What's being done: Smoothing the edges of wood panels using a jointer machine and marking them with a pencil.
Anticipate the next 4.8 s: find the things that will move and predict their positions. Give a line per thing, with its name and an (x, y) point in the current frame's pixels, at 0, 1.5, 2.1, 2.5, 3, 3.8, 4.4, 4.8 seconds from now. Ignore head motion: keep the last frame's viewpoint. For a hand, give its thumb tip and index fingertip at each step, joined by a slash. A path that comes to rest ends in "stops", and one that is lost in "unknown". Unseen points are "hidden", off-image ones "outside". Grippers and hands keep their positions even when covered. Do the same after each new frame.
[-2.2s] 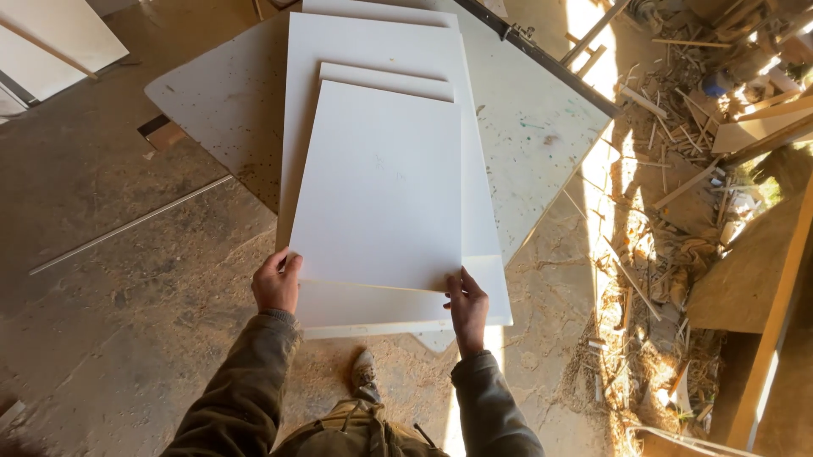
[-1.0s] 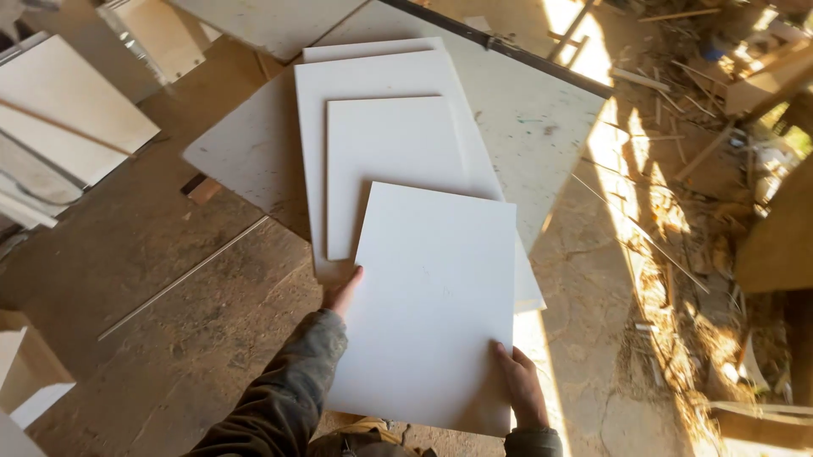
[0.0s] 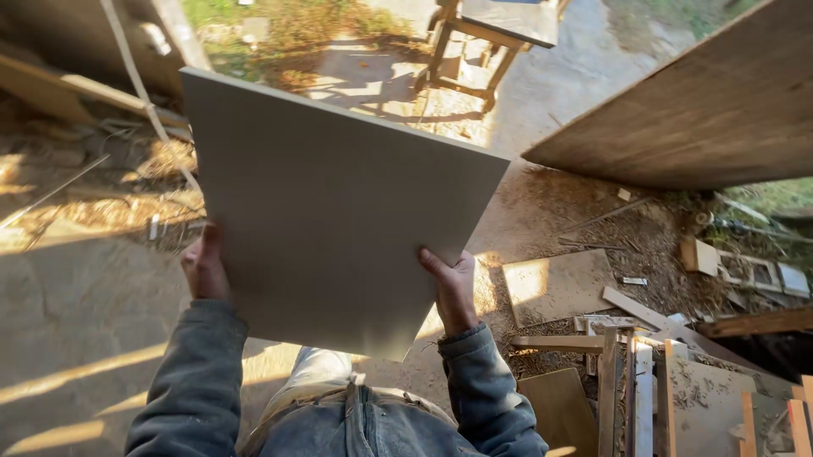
small white wood panel: (337, 209) outside outside outside outside outside outside outside
left hand: (209, 227)/(214, 256) (552, 26)/outside (561, 3)/outside outside outside outside stops
right hand: (419, 255)/(416, 244) outside outside outside outside outside outside outside

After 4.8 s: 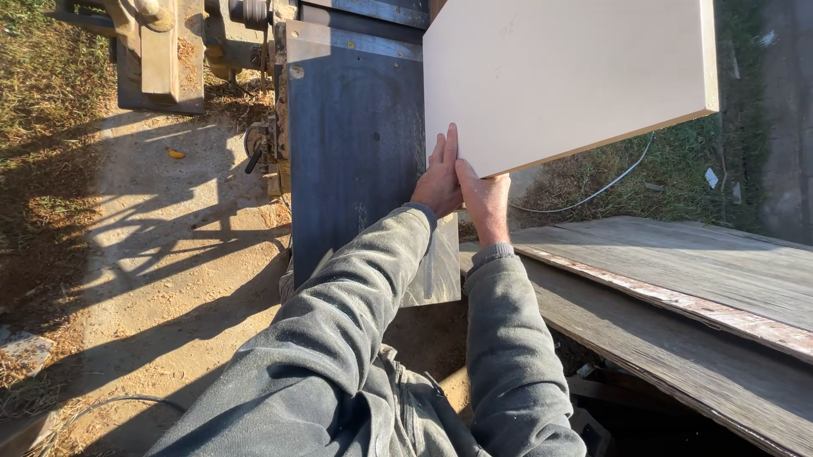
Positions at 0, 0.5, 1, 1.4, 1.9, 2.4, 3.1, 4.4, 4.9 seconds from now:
small white wood panel: (565, 63) (565, 54) (567, 38) (569, 28) (565, 6) outside outside outside outside
left hand: (480, 181)/(449, 127) (478, 167)/(448, 114) (479, 152)/(448, 95) (480, 139)/(447, 83) (476, 120)/(446, 64) (476, 107)/(444, 52) (474, 82)/(443, 24) (477, 33)/outside (477, 18)/outside
right hand: (460, 163)/(467, 152) (460, 150)/(467, 141) (459, 131)/(467, 122) (458, 118)/(464, 109) (458, 97)/(466, 90) (457, 81)/(464, 75) (456, 50)/(461, 45) (455, 1)/outside outside

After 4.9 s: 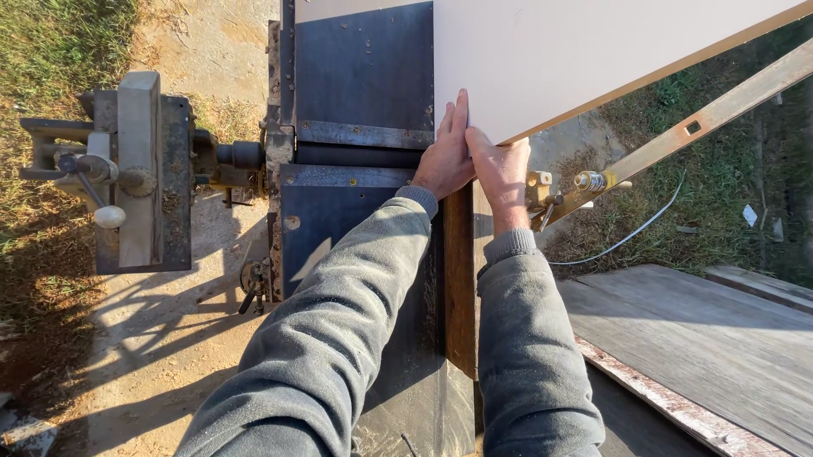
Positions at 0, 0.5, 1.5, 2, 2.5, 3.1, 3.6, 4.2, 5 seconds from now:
small white wood panel: (584, 44) (581, 13) (657, 127) outside outside outside outside outside outside
left hand: (496, 152)/(457, 91) (495, 131)/(458, 69) (496, 23)/outside (636, 456)/(579, 432) outside outside outside outside outside
right hand: (472, 130)/(479, 121) (472, 105)/(473, 98) outside outside outside outside outside outside outside

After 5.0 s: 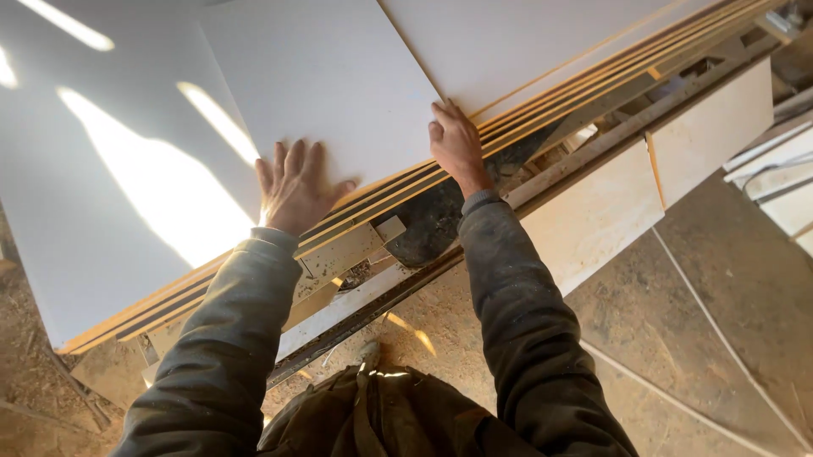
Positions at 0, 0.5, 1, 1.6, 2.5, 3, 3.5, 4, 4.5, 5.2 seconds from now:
small white wood panel: (324, 89) (389, 117) stops
right hand: (436, 122)/(434, 105) (450, 183)/(472, 160) (639, 298)/(645, 289) outside outside outside outside outside outside outside

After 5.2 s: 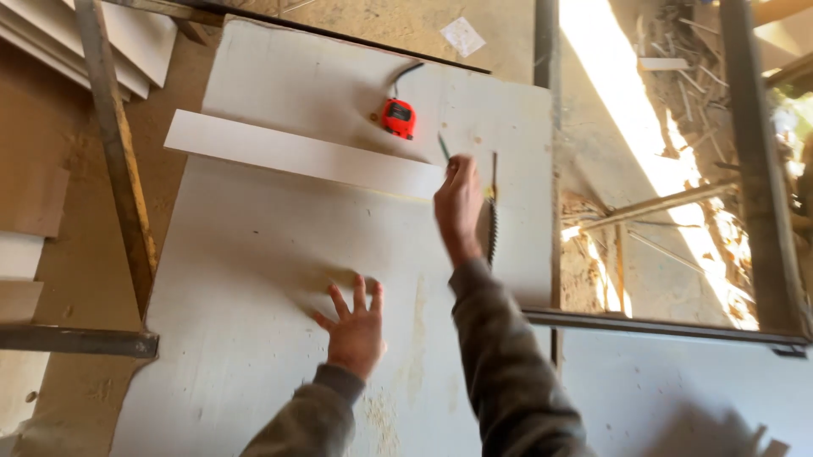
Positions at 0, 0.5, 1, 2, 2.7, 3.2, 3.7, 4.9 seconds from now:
green pencil: (445, 149) outside outside hidden outside outside outside outside
left hand: (374, 337)/(376, 282) (385, 440)/(384, 423) outside outside outside outside outside outside
right hand: (453, 171)/(454, 163) outside outside outside outside outside outside outside

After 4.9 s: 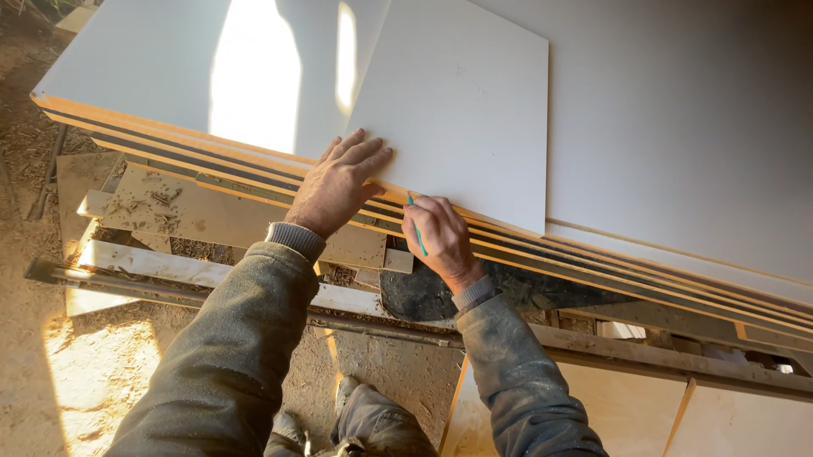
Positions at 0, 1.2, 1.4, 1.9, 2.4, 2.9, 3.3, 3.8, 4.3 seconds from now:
green pencil: (417, 226) (583, 241) (580, 188) (584, 175) (594, 189) hidden hidden hidden hidden
left hand: (381, 191)/(391, 148) (387, 185)/(393, 145) (395, 191)/(399, 150) (404, 188)/(396, 146) (390, 209)/(381, 184) (212, 326)/(205, 324) outside outside outside
right hand: (406, 210)/(413, 207) (563, 217)/(574, 219) (556, 185)/(564, 187) (568, 177)/(578, 189) (512, 192)/(526, 187) (258, 212)/(273, 212) outside outside outside

